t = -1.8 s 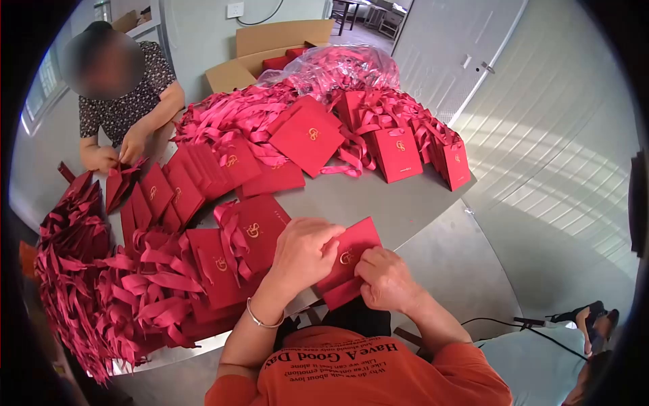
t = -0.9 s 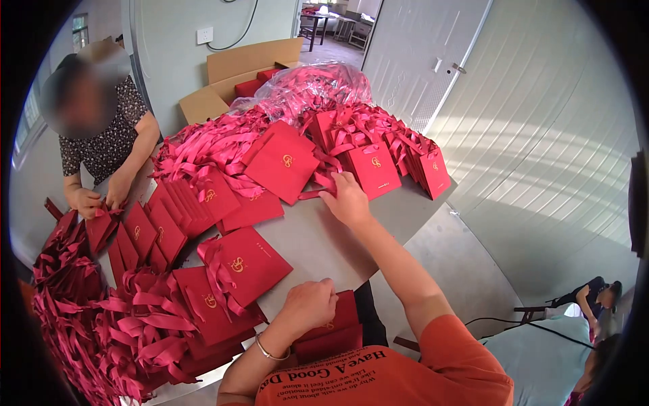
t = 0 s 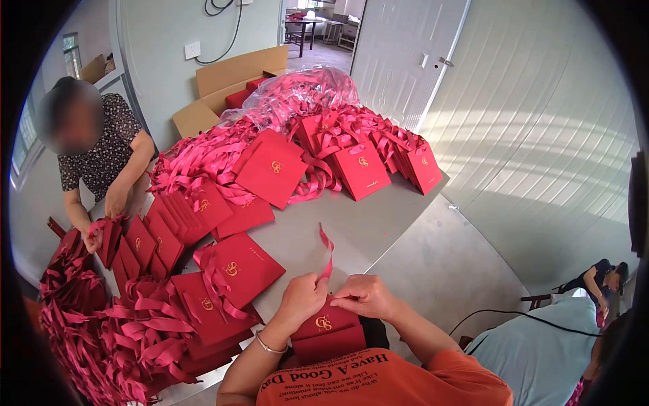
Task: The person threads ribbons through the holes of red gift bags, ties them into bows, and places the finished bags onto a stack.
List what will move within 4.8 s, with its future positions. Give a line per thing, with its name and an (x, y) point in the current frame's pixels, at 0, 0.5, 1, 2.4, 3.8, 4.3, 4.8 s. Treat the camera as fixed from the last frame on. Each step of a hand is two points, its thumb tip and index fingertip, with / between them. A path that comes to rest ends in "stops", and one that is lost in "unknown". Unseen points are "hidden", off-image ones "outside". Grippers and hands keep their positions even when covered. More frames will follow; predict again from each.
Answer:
red gift bag with gold logo: (328, 328) (329, 331) (329, 332) (338, 335) (337, 339) (347, 346) (342, 346)
pink ribbon: (328, 266) (333, 294) (339, 290) (351, 304) (340, 306) (367, 318) (355, 325)
left hand: (326, 278)/(318, 286) (328, 284)/(320, 287) (335, 291)/(327, 295) (343, 312)/(339, 299) (333, 311)/(336, 308) (350, 322)/(348, 316) (337, 326)/(336, 321)
right hand: (334, 302)/(338, 297) (347, 278)/(349, 272) (318, 254)/(315, 251) (353, 306)/(351, 303) (349, 308)/(350, 307) (357, 307)/(349, 304) (340, 307)/(333, 301)

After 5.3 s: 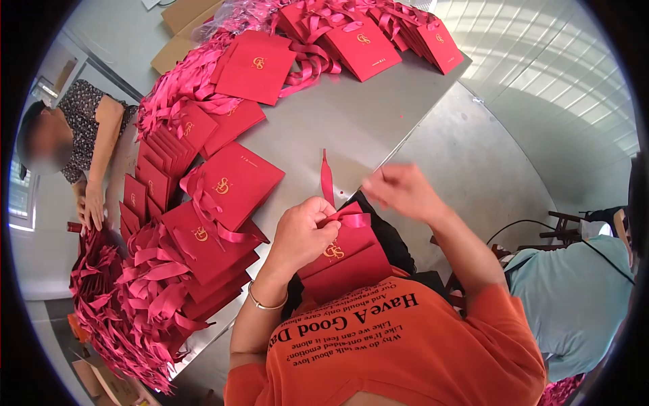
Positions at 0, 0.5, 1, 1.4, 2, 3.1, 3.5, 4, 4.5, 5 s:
red gift bag with gold logo: (343, 254) (343, 257) (341, 256) (336, 256) (338, 258) (329, 264) (320, 265) stops
pink ribbon: (350, 218) (363, 214) (378, 235) (360, 214) (330, 200) (306, 212) (302, 209) (307, 208) (308, 209) (319, 211)
left hand: (334, 224)/(330, 220) (336, 222)/(341, 214) (334, 223)/(335, 216) (324, 225)/(321, 210) (310, 229)/(309, 215) (303, 250)/(296, 237) (304, 245)/(297, 239) (300, 249)/(294, 237) (295, 251)/(296, 237) (300, 247)/(301, 234)
right hand: (363, 185)/(369, 195) (390, 193)/(367, 204) (407, 237)/(387, 231) (431, 183)/(402, 164) (344, 217)/(338, 208) (331, 227)/(325, 220) (313, 239)/(301, 231) (315, 241)/(312, 242) (320, 240)/(317, 241) (320, 242)/(320, 245)

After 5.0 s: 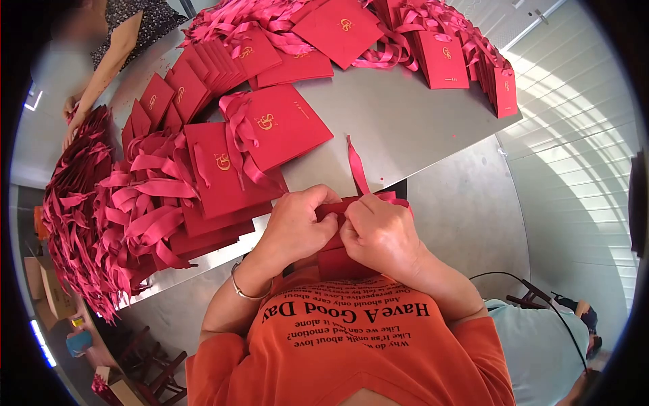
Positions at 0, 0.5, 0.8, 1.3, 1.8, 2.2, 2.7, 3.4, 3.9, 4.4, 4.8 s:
red gift bag with gold logo: (343, 242) (340, 247) (359, 242) (366, 242) (367, 239) (365, 237) (354, 244) (352, 246) (367, 241) (368, 241) (358, 235)
pink ribbon: (365, 188) (380, 197) (359, 221) (384, 235) (366, 215) (366, 210) (361, 179) (358, 178) (369, 216) (366, 217) (358, 205)
left hand: (330, 216)/(334, 203) (321, 213)/(324, 204) (327, 212)/(331, 200) (330, 217)/(329, 206) (332, 223)/(333, 212) (334, 220)/(340, 204) (331, 215)/(332, 205) (327, 216)/(340, 203) (339, 220)/(349, 205) (339, 221)/(348, 205) (332, 211)/(339, 198)
right hand: (355, 218)/(356, 222) (340, 211)/(341, 211) (339, 200)/(336, 190) (349, 211)/(324, 201) (335, 166)/(325, 148) (340, 161)/(339, 144) (362, 219)/(360, 216) (356, 223)/(350, 217) (342, 188)/(337, 182) (326, 194)/(322, 184) (381, 134)/(385, 134)

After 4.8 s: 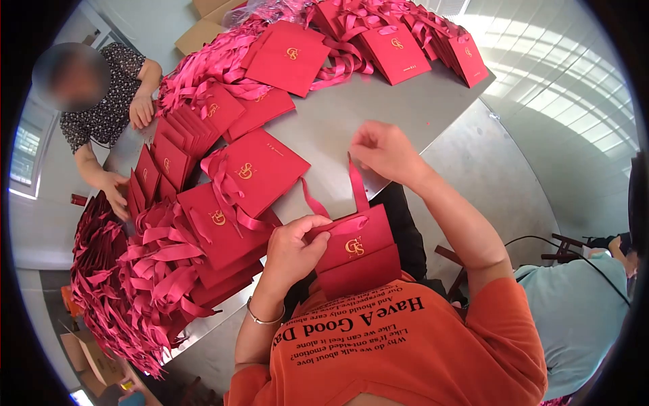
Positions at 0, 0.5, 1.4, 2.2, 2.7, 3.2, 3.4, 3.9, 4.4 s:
red gift bag with gold logo: (355, 251) (349, 228) (338, 211) (339, 200) (349, 175) (351, 190) (351, 191) (348, 203) (345, 222)
pink ribbon: (347, 223) (354, 198) (350, 186) (352, 167) (357, 122) (352, 138) (303, 150) (292, 153) (353, 163)
pink ribbon: hidden hidden hidden hidden hidden hidden hidden (326, 74) (353, 103)
left hand: (325, 235)/(327, 222) (327, 192)/(330, 182) (362, 231)/(340, 188) (361, 233)/(347, 183) (326, 201)/(315, 183) (354, 178)/(343, 158) (354, 179)/(345, 161) (350, 183)/(342, 163) (344, 184)/(342, 171)
right hand: (349, 151)/(354, 149) (370, 175)/(367, 187) (360, 132)/(345, 126) (416, 184)/(415, 178) (390, 178)/(385, 179) (387, 198)/(390, 196) (357, 117)/(356, 111) (321, 94)/(326, 93) (367, 94)/(369, 95)

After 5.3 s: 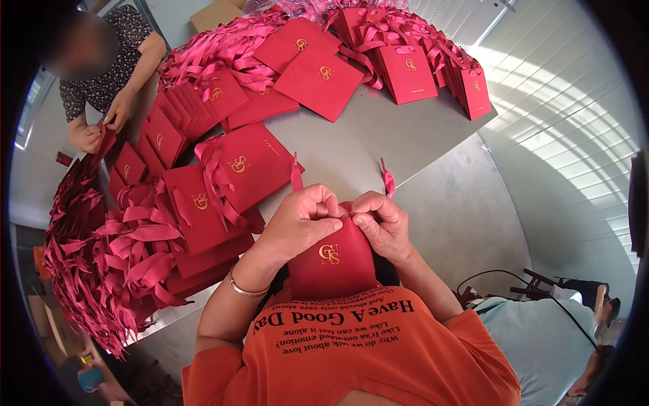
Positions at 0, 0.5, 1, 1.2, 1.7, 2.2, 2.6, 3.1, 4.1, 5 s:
red gift bag with gold logo: (332, 257) (332, 258) (336, 259) (338, 260) (337, 260) (346, 264) (348, 264) (337, 260) (334, 256) (333, 253)
pink ribbon: (297, 178) (297, 184) (299, 184) (299, 183) (297, 185) (311, 189) (316, 189) (312, 184) (299, 187) (356, 196)
pink ribbon: (387, 185) (389, 182) (397, 184) (396, 182) (392, 183) (378, 226) (379, 228) (368, 225) (363, 229) (358, 226)
left hand: (339, 223)/(333, 215) (341, 230)/(338, 220) (339, 230)/(339, 219) (336, 227)/(338, 217) (334, 226)/(337, 216) (350, 229)/(347, 220) (351, 232)/(348, 224) (335, 221)/(333, 215) stops
right hand: (352, 218)/(355, 214) (366, 215)/(370, 210) (359, 228)/(355, 224) (361, 229)/(361, 223) (353, 217)/(356, 215) (356, 219)/(342, 213) (362, 226)/(341, 222) (337, 197)/(333, 183) (350, 174)/(345, 164) (373, 186)/(373, 181)

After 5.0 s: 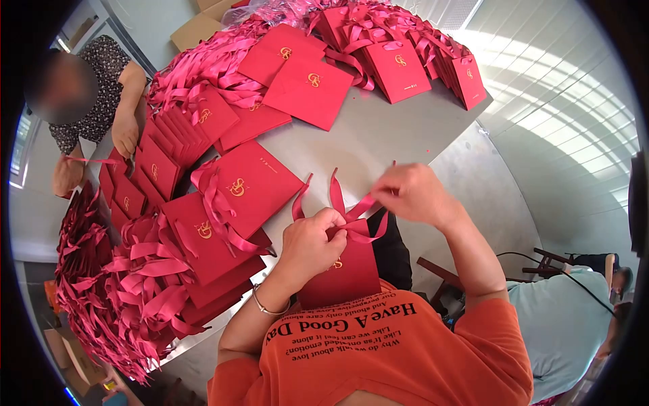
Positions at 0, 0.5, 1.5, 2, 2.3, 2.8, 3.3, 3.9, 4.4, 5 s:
red gift bag with gold logo: (343, 266) (343, 268) (342, 268) (343, 270) (342, 271) (345, 272) (337, 275) (343, 274) (339, 279) (337, 279)
pink ribbon: (360, 207) (345, 199) (342, 200) (353, 200) (353, 202) (353, 203) (331, 205) (310, 214) (304, 209) (303, 209)
pink ribbon: (365, 236) (366, 239) (365, 239) (372, 237) (377, 214) (387, 219) (356, 255) (369, 261) (368, 267) (336, 230)
left hand: (341, 233)/(337, 226) (345, 234)/(343, 225) (344, 235)/(341, 228) (346, 233)/(343, 227) (342, 234)/(340, 227) (339, 232)/(338, 227) (330, 235)/(334, 219) (311, 250)/(318, 240) (317, 261)/(314, 247) (323, 252)/(318, 243)
right hand: (376, 195)/(376, 189) (349, 184)/(353, 178) (339, 174)/(335, 170) (389, 207)/(388, 222) (398, 195)/(395, 202) (445, 190)/(430, 173) (345, 236)/(341, 228) (359, 233)/(355, 228) (354, 238)/(348, 234) (343, 243)/(334, 237)

